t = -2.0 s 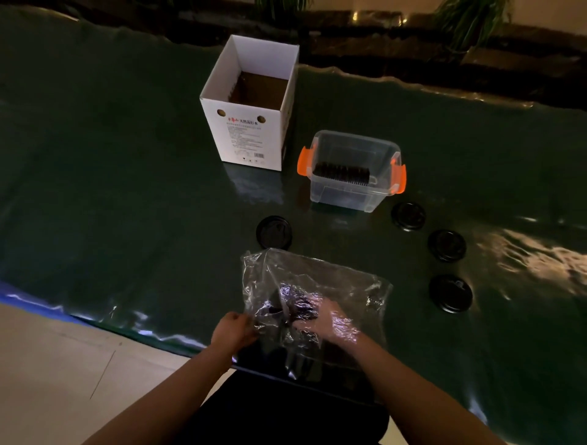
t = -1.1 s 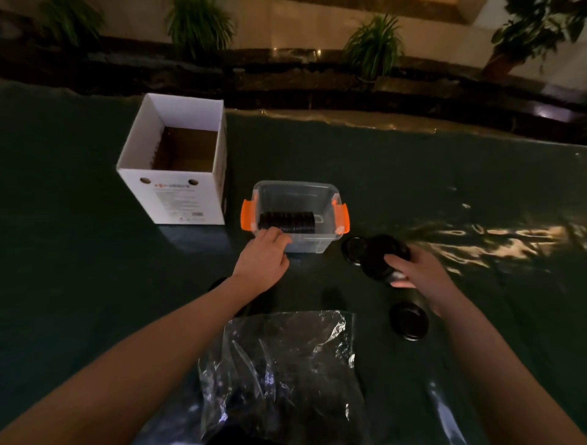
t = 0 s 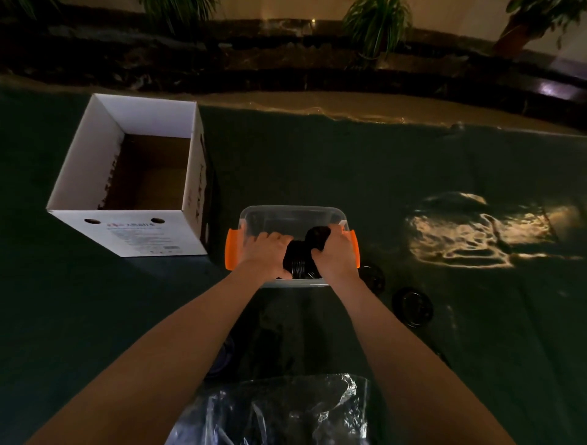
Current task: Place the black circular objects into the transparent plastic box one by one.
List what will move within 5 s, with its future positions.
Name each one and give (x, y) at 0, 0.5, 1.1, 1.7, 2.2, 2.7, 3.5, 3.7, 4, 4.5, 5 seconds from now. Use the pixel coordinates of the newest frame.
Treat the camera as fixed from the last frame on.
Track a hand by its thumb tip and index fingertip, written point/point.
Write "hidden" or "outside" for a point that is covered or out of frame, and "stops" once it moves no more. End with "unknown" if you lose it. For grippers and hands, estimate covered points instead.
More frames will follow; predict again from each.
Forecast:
clear plastic box with orange latches: (293, 246) (293, 246) (293, 246) (293, 246) (293, 246) (293, 246) (293, 246) (293, 246) (289, 263) (292, 258) (294, 259)
long stack of black cup lids: (290, 261) (282, 259) (282, 258) (284, 258) (280, 259) (283, 260) (283, 260) (285, 265) (284, 278) (286, 274) (287, 272)
short stack of black cup lids: (318, 242) (322, 239) (316, 253) (315, 254) (315, 261) (314, 261) (310, 260) (311, 264) (312, 269) (315, 269) (317, 268)
left hand: (295, 272)/(293, 236) (322, 271)/(307, 242) (309, 271)/(300, 242) (308, 271)/(306, 241) (312, 275)/(309, 240) (310, 273)/(305, 239) (311, 272)/(306, 238) (302, 238)/(295, 226) (288, 239)/(280, 250) (297, 254)/(300, 244) (203, 275)/(206, 264)
right hand: (317, 248)/(329, 225) (321, 243)/(331, 220) (312, 251)/(317, 233) (316, 248)/(315, 241) (314, 254)/(312, 249) (312, 251)/(310, 249) (310, 246)/(307, 249) (311, 242)/(310, 246) (307, 244)/(306, 256) (310, 249)/(308, 256) (314, 251)/(313, 263)

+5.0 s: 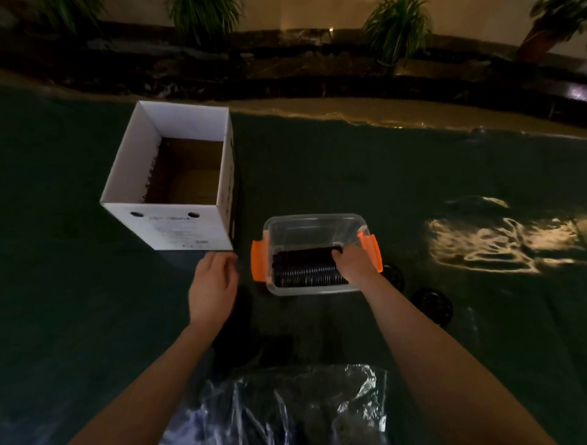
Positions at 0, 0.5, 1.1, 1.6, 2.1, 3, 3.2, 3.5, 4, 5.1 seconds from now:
black cup lid: (229, 347) (237, 350) (265, 334) (331, 348) (339, 327) (349, 370) (343, 388) (334, 393) (333, 380) hidden
black cup lid: (390, 277) (390, 277) (385, 279) (380, 277) (376, 274) (331, 332) (326, 337) (318, 343) (309, 348) hidden
black cup lid: (432, 306) (432, 306) (432, 306) (432, 306) (432, 306) (432, 306) (432, 306) (432, 306) (428, 305) (327, 347)
left hand: (233, 266)/(235, 256) (232, 344)/(232, 318) (249, 336)/(251, 334) (310, 344)/(317, 329) (319, 325)/(326, 317) (318, 332)/(341, 331) (310, 329)/(335, 335) (330, 352)/(324, 341) (320, 352)/(320, 341) (307, 328)/(331, 331)
right hand: (335, 248)/(334, 259) (345, 258)/(345, 247) (395, 303)/(387, 291) (390, 298)/(399, 275) (372, 287)/(383, 253) (341, 397)/(359, 383) (334, 407)/(335, 369) (335, 412)/(330, 377) (433, 319)/(438, 297) (334, 406)/(360, 352)

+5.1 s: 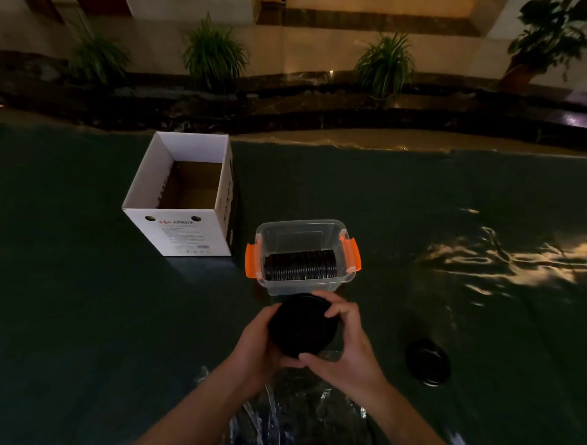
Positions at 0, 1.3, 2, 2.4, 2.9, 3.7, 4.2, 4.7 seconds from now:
black cup lid: (304, 325) (299, 335) (292, 341) (294, 352) hidden hidden hidden hidden
black cup lid: (428, 362) (399, 340) (347, 340) (314, 353) (298, 368) (288, 355) (291, 336) (324, 248)
left hand: (283, 302)/(305, 307) (303, 329)/(300, 312) (286, 326)/(288, 318) (278, 321)/(294, 319) (272, 319)/(296, 321) (289, 333)/(290, 322) (292, 312)/(292, 299) (317, 237)/(323, 239)
right hand: (300, 358)/(321, 313) (381, 345)/(395, 316) (347, 322)/(338, 298) (319, 329)/(308, 307) (299, 336)/(295, 322) (292, 331)/(288, 313) (303, 318)/(302, 299) (330, 278)/(326, 257)

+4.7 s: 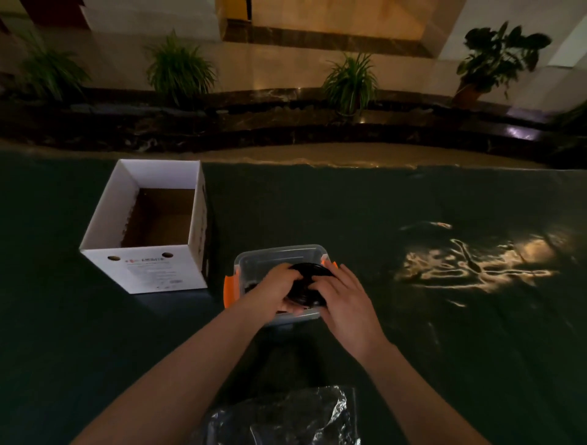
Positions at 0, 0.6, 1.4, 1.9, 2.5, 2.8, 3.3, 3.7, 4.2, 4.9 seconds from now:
black cup lid: (309, 284) (336, 258) (309, 277) (309, 279) (314, 278) (310, 280) (312, 293) (315, 293) hidden hidden
left hand: (301, 269)/(306, 270) (311, 295)/(316, 289) (316, 304)/(304, 269) (317, 306)/(303, 267) (317, 308)/(306, 275) (312, 307)/(303, 273) (311, 310)/(302, 275) (318, 305)/(304, 279) (291, 283)/(286, 281) (281, 276)/(281, 275)
right hand: (316, 311)/(311, 290) (333, 257)/(347, 240) (306, 274)/(311, 260) (308, 268)/(314, 261) (313, 267)/(317, 258) (311, 270)/(315, 262) (310, 280)/(315, 271) (300, 273)/(301, 274) (302, 278)/(301, 284) (307, 286)/(307, 286)

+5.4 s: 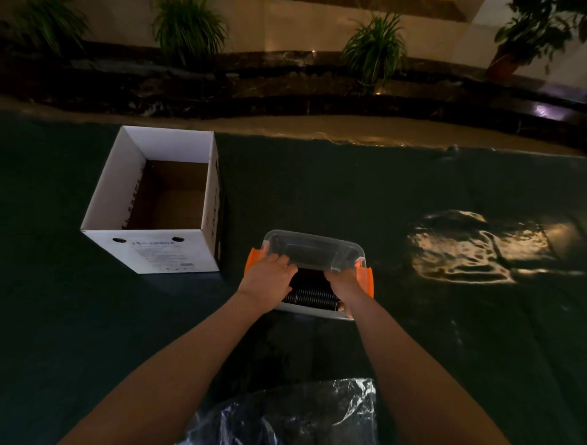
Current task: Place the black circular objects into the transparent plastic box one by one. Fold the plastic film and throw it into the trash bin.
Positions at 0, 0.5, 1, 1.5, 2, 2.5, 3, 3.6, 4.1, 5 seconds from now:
clear plastic film bag: (289, 416) (289, 416) outside outside outside (334, 417) (330, 401) (300, 414) (331, 390) (296, 365)
left hand: (292, 284)/(295, 267) (243, 339)/(245, 325) (197, 423)/(198, 430) (168, 435)/(176, 423) (270, 425)/(268, 420) outside/(261, 398) (215, 382)/(221, 385) (317, 402)/(322, 387) (260, 428)/(270, 409) (277, 404)/(290, 415)
right hand: (328, 271)/(326, 272) (348, 306)/(342, 294) (314, 406)/(309, 396) (335, 422)/(329, 424) (324, 443)/(322, 404) (412, 377)/(409, 382) (464, 357)/(456, 354) (337, 406)/(332, 387) (416, 380)/(409, 390) (395, 413)/(395, 394)

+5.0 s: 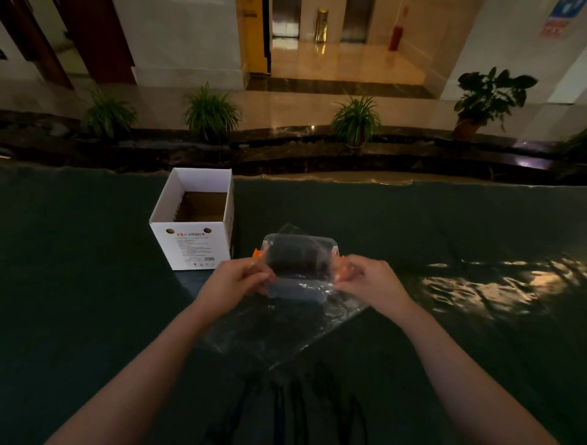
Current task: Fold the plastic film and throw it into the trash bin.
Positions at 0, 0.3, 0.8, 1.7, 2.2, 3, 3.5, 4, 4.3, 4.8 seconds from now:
clear plastic film bag: (284, 298) (289, 277) (301, 297) (297, 331) (287, 321) (286, 337) (300, 298) (299, 290) (302, 312) (307, 275)
left hand: (266, 276)/(273, 278) (242, 260)/(251, 263) (242, 288)/(250, 297) (236, 289)/(241, 292) (235, 289)/(239, 289) (267, 314)/(269, 312) (263, 288)/(270, 291) (255, 284)/(268, 278) (258, 289)/(263, 293) (267, 297)/(280, 286)
right hand: (334, 287)/(331, 273) (348, 285)/(345, 270) (349, 278)/(342, 278) (349, 292)/(356, 295) (342, 278)/(327, 288) (326, 283)/(315, 270) (326, 291)/(322, 289) (332, 283)/(323, 277) (337, 286)/(335, 284) (329, 268)/(319, 262)

